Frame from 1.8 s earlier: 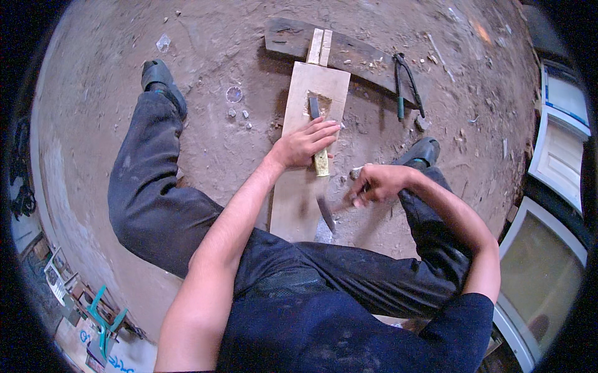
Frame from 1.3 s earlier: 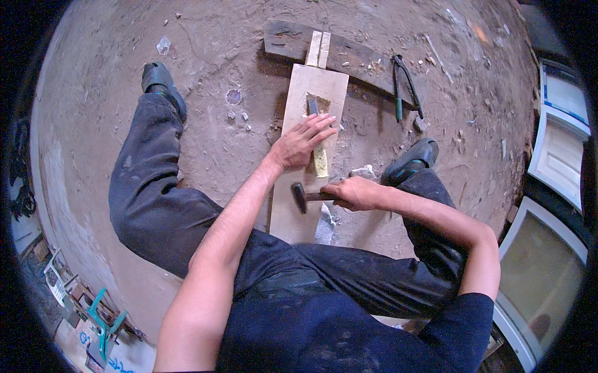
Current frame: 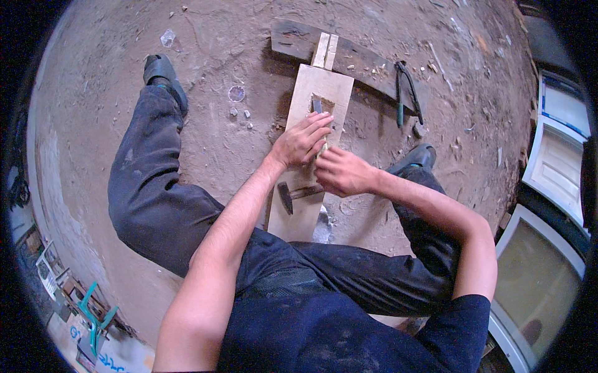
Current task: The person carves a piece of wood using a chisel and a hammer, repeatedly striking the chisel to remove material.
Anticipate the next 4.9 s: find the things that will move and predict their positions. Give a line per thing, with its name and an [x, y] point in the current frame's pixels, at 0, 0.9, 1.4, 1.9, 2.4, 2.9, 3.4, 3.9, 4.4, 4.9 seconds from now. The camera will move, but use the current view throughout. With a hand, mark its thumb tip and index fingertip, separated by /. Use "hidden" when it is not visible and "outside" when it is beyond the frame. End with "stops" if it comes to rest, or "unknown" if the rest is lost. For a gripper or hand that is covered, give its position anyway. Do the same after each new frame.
chisel with pale yellow handle: [320, 145] [322, 147] [333, 137] [353, 125] [344, 118] [347, 111] [354, 105] [354, 104] [370, 109] [345, 110]
left hand: [324, 141]/[329, 130] [323, 141]/[329, 132] [323, 140]/[334, 121] [321, 139]/[333, 121] [322, 152]/[323, 145] [317, 159]/[316, 150] [316, 160]/[313, 151] stops
right hand: [325, 187]/[320, 176] [320, 174]/[330, 165] [321, 143]/[323, 143] [348, 128]/[359, 144] [340, 118]/[350, 126] [346, 115]/[362, 123] [349, 112]/[364, 116] [352, 112]/[367, 113] [365, 118]/[380, 117] [344, 120]/[356, 120]

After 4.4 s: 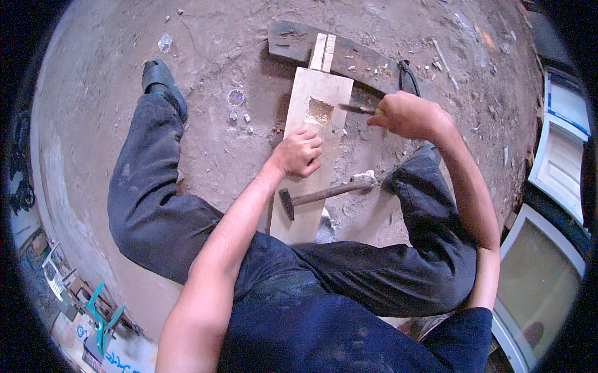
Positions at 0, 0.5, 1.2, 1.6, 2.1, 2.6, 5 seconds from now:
chisel with pale yellow handle: [374, 112] [347, 113] [336, 111] [330, 117] [340, 111] [343, 121] [335, 115]
left hand: [316, 163]/[314, 155] [316, 161]/[312, 154] [321, 160]/[325, 148] [318, 160]/[325, 142] [318, 155]/[330, 142] [348, 135]/[343, 110] [354, 108]/[347, 108]
right hand: [368, 122]/[384, 121] [347, 123]/[359, 122] [347, 128]/[350, 125] [339, 136]/[343, 131] [353, 128]/[356, 125] [338, 121]/[346, 131] unknown

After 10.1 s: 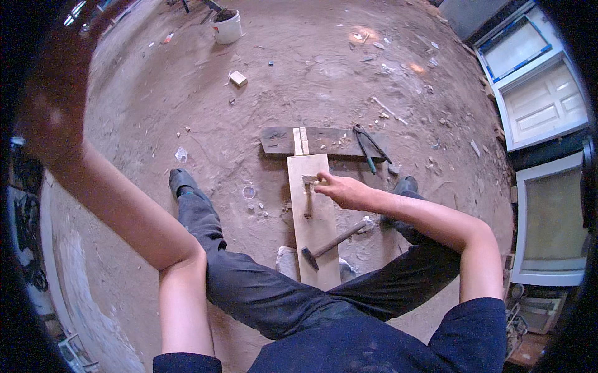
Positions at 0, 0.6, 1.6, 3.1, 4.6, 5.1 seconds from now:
hammer with wooden handle: [328, 247] [328, 247] [328, 247] [328, 247] [337, 237] [335, 239]
right hand: [333, 195]/[318, 188] [324, 198]/[309, 194] [316, 197]/[309, 183] [349, 243]/[349, 240] [358, 228]/[357, 224] [353, 234]/[350, 231]

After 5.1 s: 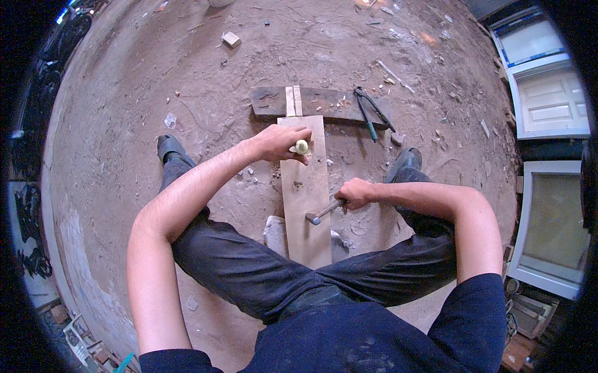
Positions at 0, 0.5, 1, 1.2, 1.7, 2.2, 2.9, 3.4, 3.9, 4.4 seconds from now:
chisel with pale yellow handle: [300, 147] [301, 147] [295, 141] [298, 140] [302, 128] [300, 130] [308, 126] [306, 127] [316, 140] [297, 144]
hammer with wooden handle: [326, 211] [326, 212] [327, 213] [321, 207] [339, 106] [350, 102] [341, 106] [328, 117] [351, 113] [319, 144]
left hand: [307, 164]/[304, 141] [306, 164]/[305, 143] [310, 157]/[301, 145] [314, 155]/[298, 144] [312, 142]/[297, 133] [309, 142]/[297, 134] [315, 139]/[299, 130] [313, 141]/[298, 129] [319, 154]/[306, 142] [296, 155]/[298, 141]
right hand: [347, 206]/[344, 202] [340, 209]/[336, 204] [336, 216]/[337, 210] [332, 210]/[337, 203] [338, 127]/[339, 127] [348, 122]/[351, 126] [339, 120]/[349, 122] [331, 131]/[341, 128] [330, 128]/[339, 123] [320, 154]/[311, 145]

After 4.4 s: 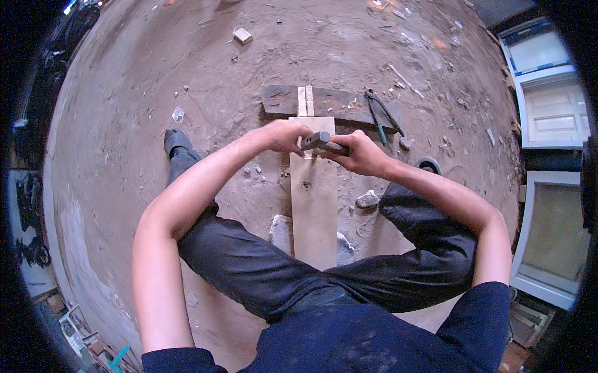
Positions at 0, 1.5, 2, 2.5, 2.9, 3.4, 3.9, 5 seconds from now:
chisel with pale yellow handle: [306, 145] [320, 144] stops
hammer with wooden handle: [329, 145] [339, 129] [334, 128] [332, 131] [330, 136] [330, 136] [331, 136] [338, 131]
left hand: [305, 156]/[307, 142] [269, 307]/[224, 213] [203, 214]/[176, 9] [306, 129]/[313, 74] [311, 171]/[322, 140] [316, 160]/[323, 139] [305, 116]/[319, 92] unknown
right hand: [330, 156]/[322, 147] [334, 140]/[336, 137] [333, 140]/[329, 134] [332, 141]/[331, 135] [331, 147]/[326, 135] [333, 147]/[327, 135] [334, 148]/[326, 133] [334, 141]/[338, 139]

